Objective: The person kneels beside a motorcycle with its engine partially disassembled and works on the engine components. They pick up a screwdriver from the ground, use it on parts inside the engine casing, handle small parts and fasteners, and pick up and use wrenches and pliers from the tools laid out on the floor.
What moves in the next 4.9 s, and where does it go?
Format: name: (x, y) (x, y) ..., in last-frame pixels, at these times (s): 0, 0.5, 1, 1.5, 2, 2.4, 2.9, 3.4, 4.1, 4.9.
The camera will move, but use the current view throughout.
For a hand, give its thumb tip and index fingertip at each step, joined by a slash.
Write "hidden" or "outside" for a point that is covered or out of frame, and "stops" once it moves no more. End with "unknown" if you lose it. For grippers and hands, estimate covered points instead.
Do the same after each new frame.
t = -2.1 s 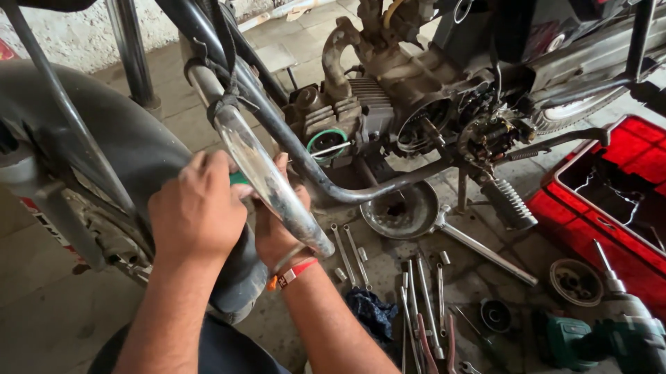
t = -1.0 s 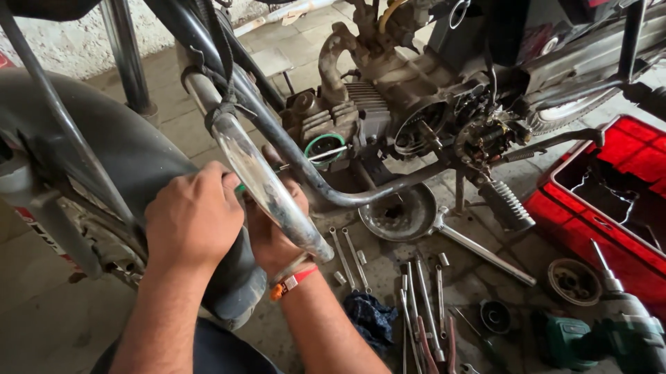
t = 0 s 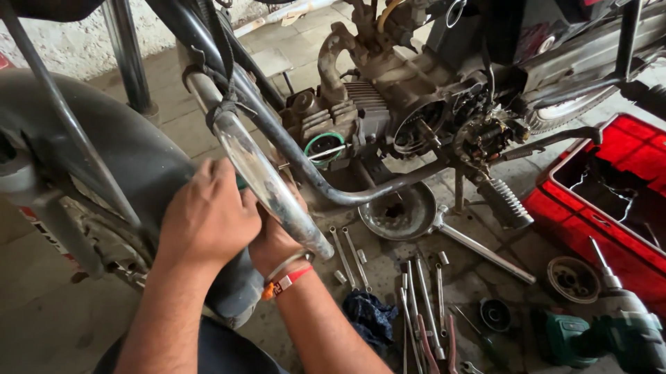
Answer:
green-handled screwdriver: (282, 166) (283, 163) (282, 166) (279, 165) (277, 158) (277, 166) (269, 155) (264, 145) stops
left hand: (244, 188)/(229, 172) (246, 187)/(228, 163) (256, 186)/(245, 171) (259, 180)/(253, 180) (262, 166)/(248, 152) (257, 171)/(247, 171) (224, 166)/(224, 162) (225, 161)/(219, 154) stops
right hand: (271, 188)/(265, 173) (277, 168)/(271, 158) (267, 293)/(268, 285) (354, 147)/(350, 160) stops

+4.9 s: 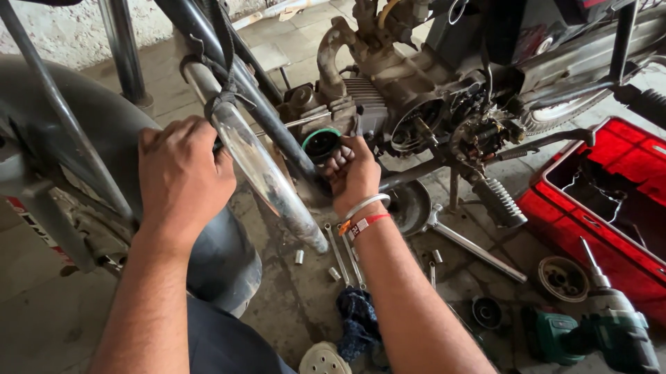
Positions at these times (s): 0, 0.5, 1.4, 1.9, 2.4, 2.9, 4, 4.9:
green-handled screwdriver: (261, 133) (270, 150) (272, 155) (273, 153) (277, 165) (274, 155) (276, 154) (278, 160)
left hand: (220, 152)/(215, 146) (230, 158)/(224, 153) (256, 163)/(247, 164) (251, 164)/(244, 167) (268, 175)/(256, 179) (257, 163)/(252, 164) (249, 155)/(240, 149) (246, 169)/(233, 154)
right hand: (348, 136)/(348, 148) (349, 138)/(345, 147) (361, 145)/(349, 147) (375, 186)/(364, 183) (375, 221)/(366, 219) (342, 241)/(337, 246) (264, 177)/(261, 160) (263, 157)/(261, 153)

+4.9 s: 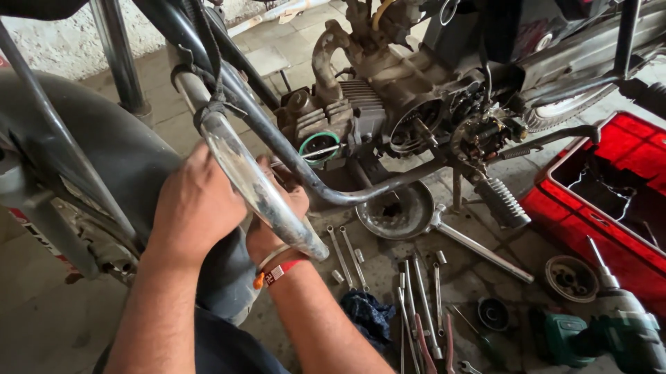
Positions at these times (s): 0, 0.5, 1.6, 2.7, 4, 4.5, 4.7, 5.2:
green-handled screwdriver: (278, 164) (279, 165) (275, 165) (270, 162) (293, 171) (289, 168) (288, 166) (285, 163)
left hand: (246, 174)/(233, 160) (249, 172)/(229, 162) (242, 178)/(227, 160) (260, 183)/(246, 175) (286, 188)/(269, 177) (283, 183)/(264, 174) (273, 197)/(264, 173) (281, 168)/(262, 159)
right hand: (263, 162)/(261, 157) (262, 159)/(262, 157) (259, 164)/(270, 158) (366, 192)/(364, 186) (348, 164)/(342, 167) (403, 215)/(401, 213) (389, 221)/(389, 211) (355, 201)/(343, 173)

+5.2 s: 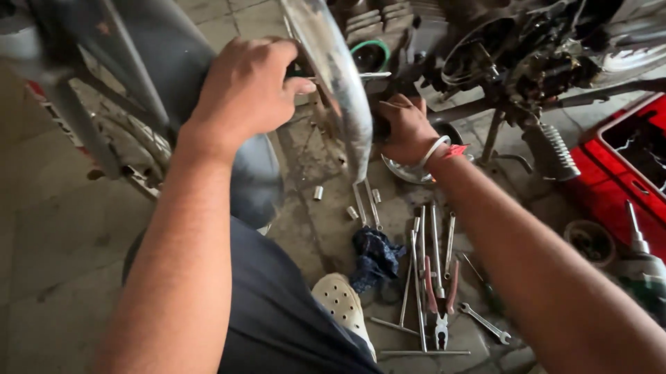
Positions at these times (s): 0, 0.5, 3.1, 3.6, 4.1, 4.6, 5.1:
green-handled screwdriver: (315, 78) (323, 70) hidden (512, 94) (423, 62) (365, 57) (353, 61)
left hand: (310, 84)/(289, 70) (305, 76)/(291, 65) (457, 293)/(438, 256) (484, 111)/(507, 92) (218, 2)/(218, 6) (300, 55)/(301, 59) (295, 67)/(295, 68)
right hand: (378, 144)/(370, 110) (373, 150)/(365, 94) outside (505, 101)/(484, 96) (431, 57)/(419, 60) (369, 48)/(362, 65) (361, 52)/(357, 70)

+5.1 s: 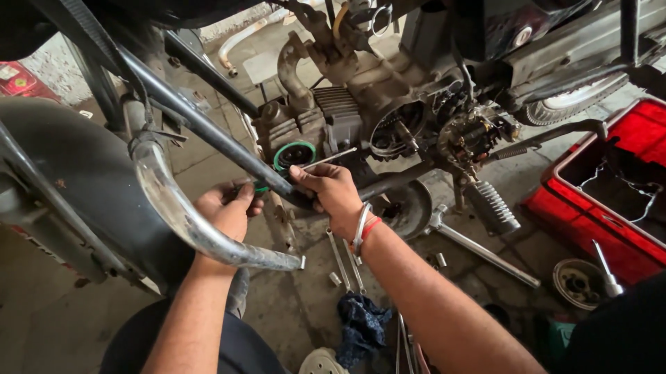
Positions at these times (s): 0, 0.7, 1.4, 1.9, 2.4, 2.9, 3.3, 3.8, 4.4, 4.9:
left hand: (249, 185)/(251, 183) (246, 175)/(256, 197) (238, 177)/(250, 204) (234, 173)/(250, 204) (236, 174)/(255, 196) (229, 171)/(251, 199) (233, 181)/(252, 195) (229, 175)/(245, 201) (225, 167)/(248, 211) (229, 168)/(249, 198)

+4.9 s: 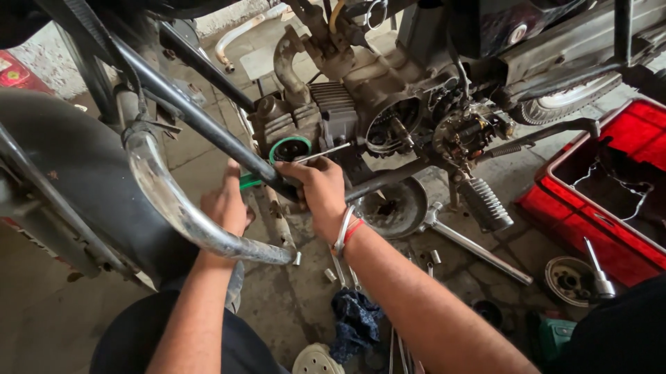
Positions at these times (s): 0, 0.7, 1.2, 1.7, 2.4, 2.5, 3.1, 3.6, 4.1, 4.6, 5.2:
green-handled screwdriver: (288, 165) (290, 166) (291, 166) (291, 166) (289, 166) (288, 166) (289, 168) (287, 167) (280, 170) (280, 170) (281, 178)
left hand: (229, 163)/(249, 193) (230, 173)/(247, 185) (230, 169)/(242, 184) (237, 177)/(240, 185) (230, 161)/(246, 199) (227, 163)/(243, 201) (222, 170)/(244, 187) (228, 174)/(241, 185) (225, 167)/(236, 201) (222, 169)/(230, 199) (222, 174)/(238, 189)
right hand: (282, 162)/(292, 171) (283, 157)/(292, 174) (282, 159)/(288, 170) (280, 158)/(289, 171) (282, 161)/(288, 170) (281, 162)/(290, 172) (276, 159)/(283, 172) (274, 158)/(283, 171) (347, 145)/(346, 152) (350, 145)/(346, 150) (346, 159)/(341, 164)

